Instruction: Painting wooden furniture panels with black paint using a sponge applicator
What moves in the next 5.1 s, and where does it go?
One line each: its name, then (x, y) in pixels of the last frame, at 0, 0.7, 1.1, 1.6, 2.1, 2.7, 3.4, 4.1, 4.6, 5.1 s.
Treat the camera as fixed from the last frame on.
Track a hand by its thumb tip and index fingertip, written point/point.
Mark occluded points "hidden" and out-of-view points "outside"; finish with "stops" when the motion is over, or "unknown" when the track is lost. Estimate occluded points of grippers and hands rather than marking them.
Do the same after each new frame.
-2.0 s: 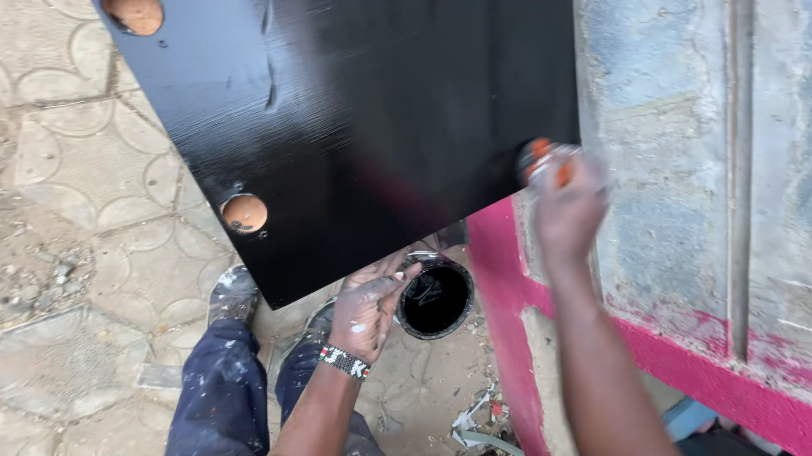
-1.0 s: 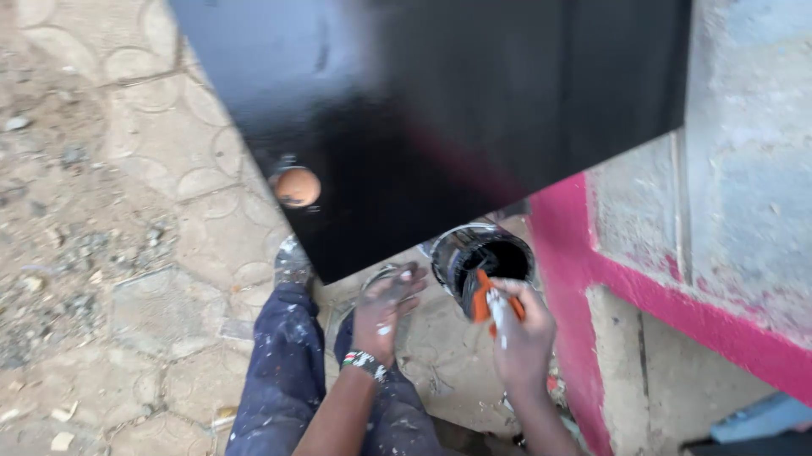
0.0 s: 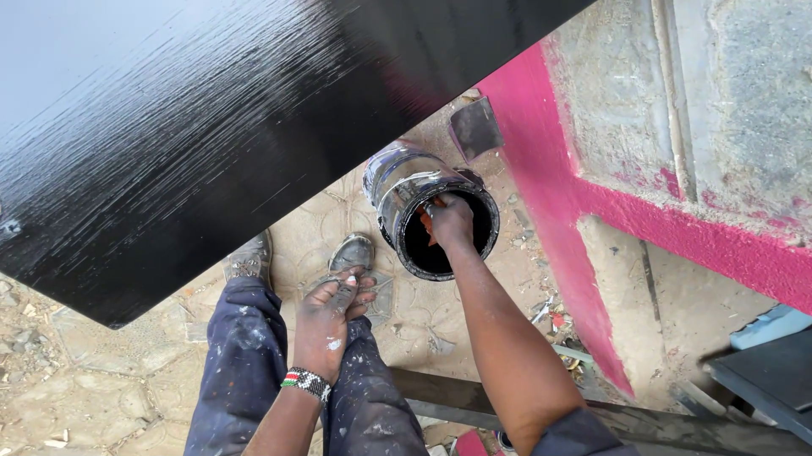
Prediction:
orange cloth sponge applicator: (429, 220) (438, 237) (442, 238) (444, 241) (441, 235) (480, 238) outside outside outside outside
left hand: (353, 280)/(363, 272) (397, 263)/(397, 244) (392, 259)/(391, 238) (392, 261)/(388, 238) (391, 264)/(389, 243) (381, 306)/(399, 289) unknown
right hand: (430, 207)/(421, 203) (437, 223)/(442, 227) (439, 220)/(440, 229) (437, 218)/(443, 228) (439, 216)/(442, 229) (492, 215)/(462, 227) outside (346, 11)/(334, 24) outside outside

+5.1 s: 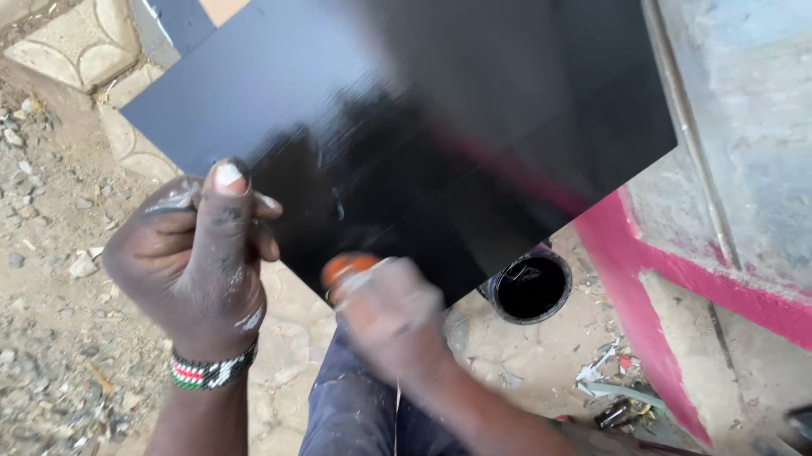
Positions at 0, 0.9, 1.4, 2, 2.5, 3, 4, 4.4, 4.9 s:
orange cloth sponge applicator: (350, 275) (496, 122) (262, 308) (533, 284) (511, 272) (511, 292) (520, 295) (550, 301) (556, 207)
left hand: (226, 162)/(269, 204) (218, 158)/(255, 195) (193, 151)/(246, 208) (535, 363)/(537, 354) (510, 340)/(504, 331) (490, 311)/(488, 292) (484, 305)/(488, 285) (508, 315)/(517, 317) (391, 247)/(411, 277)
right hand: (353, 285)/(356, 294) (499, 121)/(502, 148) (280, 318)/(281, 315) (535, 286)/(535, 275) (513, 265)/(509, 260) (514, 282)/(513, 286) (522, 280)/(524, 287) (555, 287)/(545, 296) (575, 182)/(560, 196)

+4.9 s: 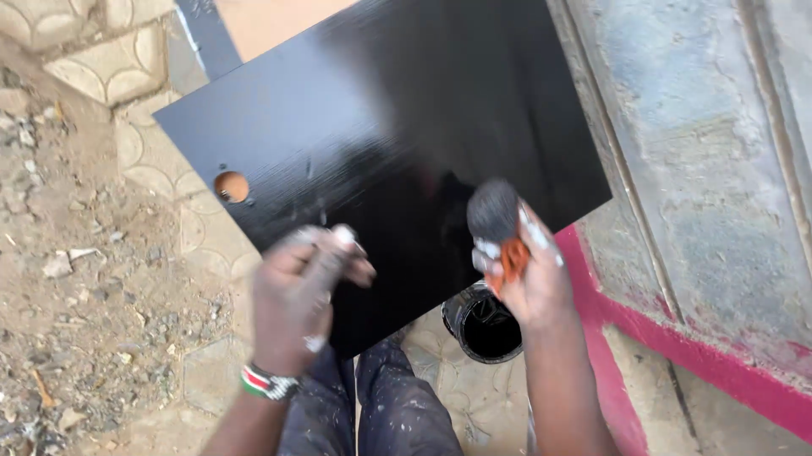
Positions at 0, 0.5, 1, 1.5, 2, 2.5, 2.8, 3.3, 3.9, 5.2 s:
orange cloth sponge applicator: (501, 234) (381, 152) (551, 66) (528, 86) (261, 217) (233, 195) (554, 19) (360, 90) (327, 61) (209, 80)
left hand: (349, 236)/(365, 267) (142, 62)/(168, 54) (315, 25)/(279, 33) (341, 38)/(297, 4) (346, 28)/(295, 9) (340, 12)/(292, 32) (333, 19)/(291, 19) (336, 24)/(283, 17) outside/(273, 31) outside
right hand: (518, 214)/(504, 224) (392, 166)/(390, 166) (559, 58)/(559, 61) (524, 100)/(518, 100) (263, 219)/(264, 215) (259, 190)/(257, 206) (545, 33)/(540, 23) (369, 104)/(376, 112) (344, 83)/(336, 79) (217, 98)/(228, 117)

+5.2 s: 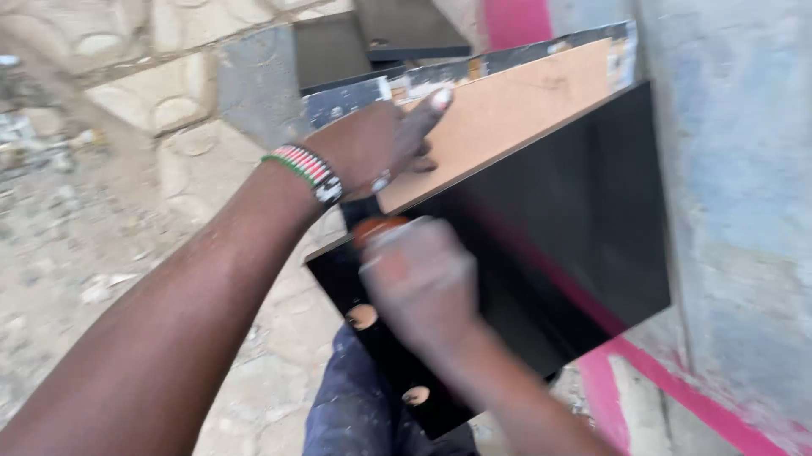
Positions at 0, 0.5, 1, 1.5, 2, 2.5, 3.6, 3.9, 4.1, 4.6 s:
orange cloth sponge applicator: (378, 234) (610, 101) (217, 322) (653, 331) (709, 228) (680, 204) (529, 303) (420, 262) (428, 181) outside
glossy black panel with hinge holes: (507, 253) (507, 253) (507, 253) (507, 253) (497, 277) (481, 259) (160, 267) outside outside outside
left hand: (449, 96)/(419, 162) (348, 111)/(391, 137) (101, 346)/(147, 325) (327, 351)/(342, 350) (350, 345)/(370, 347) (351, 343)/(372, 338) outside outside unknown
right hand: (388, 254)/(396, 270) (619, 97)/(611, 89) (220, 324)/(230, 301) (636, 348)/(639, 311) (690, 226)/(687, 227) (667, 193)/(655, 206) (525, 277)/(514, 266) (411, 244)/(387, 175) (407, 146)/(393, 67) outside

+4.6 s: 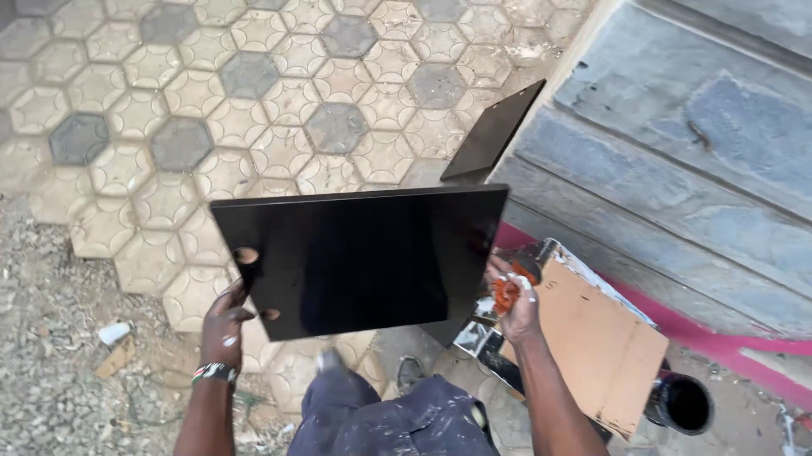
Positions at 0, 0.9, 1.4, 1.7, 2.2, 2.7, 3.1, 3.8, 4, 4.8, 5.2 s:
orange cloth sponge applicator: (513, 281) (472, 257) (481, 249) (484, 258) (482, 263) (480, 265) (480, 262) (478, 255) (477, 257) (466, 202) (431, 159)
glossy black panel with hinge holes: (365, 260) (402, 183) (441, 185) (456, 193) (454, 203) (452, 209) (446, 207) (444, 201) (440, 191) (435, 185) (435, 183)
left hand: (250, 316)/(247, 278) (321, 156)/(332, 141) (383, 152)/(393, 143) (404, 154)/(414, 147) (403, 164)/(411, 160) (406, 166)/(412, 166) (417, 133)/(422, 149) (418, 144)/(420, 141) (418, 143)/(420, 139) (419, 146)/(421, 143) (408, 128)/(419, 143)
right hand: (510, 275)/(494, 258) (475, 250)/(476, 243) (487, 244)/(489, 237) (489, 254)/(491, 248) (486, 258)/(488, 252) (484, 261)/(486, 257) (484, 259)/(484, 257) (483, 252)/(478, 251) (477, 252)/(489, 257) (468, 200)/(471, 200) (431, 157)/(435, 158)

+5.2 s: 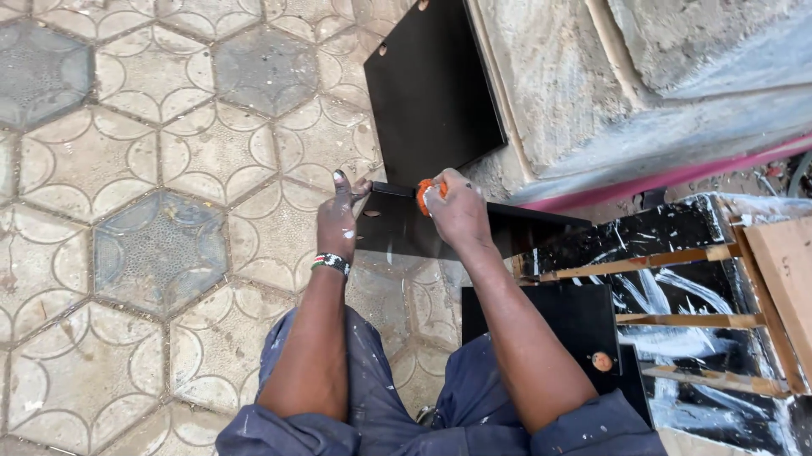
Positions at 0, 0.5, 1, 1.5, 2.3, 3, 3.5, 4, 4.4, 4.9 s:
orange cloth sponge applicator: (429, 195) (393, 143) (423, 174) (504, 197) (601, 217) (578, 268) (537, 272) (591, 314) (671, 350) hidden
glossy black panel with hinge holes: (457, 228) (453, 228) (458, 225) (454, 223) (456, 223) (456, 209) stops
matte black panel with hinge holes: (546, 327) (546, 327) (546, 327) (546, 327) (546, 327) (546, 327) (546, 327) (546, 327) (546, 327) outside
left hand: (339, 172)/(371, 182) (352, 186)/(380, 185) (371, 186)/(377, 182) (375, 186)/(377, 178) (378, 176)/(383, 187) (388, 150)/(390, 154) (499, 257)/(494, 259) (529, 312)/(528, 308) (547, 367)/(525, 335) unknown
right hand: (429, 192)/(429, 188) (400, 135)/(390, 132) (416, 168)/(415, 176) (506, 191)/(496, 193) (615, 217)/(603, 213) (590, 260)/(583, 259) (536, 279)/(546, 264) (591, 328)/(602, 322) (669, 363)/(686, 359) unknown

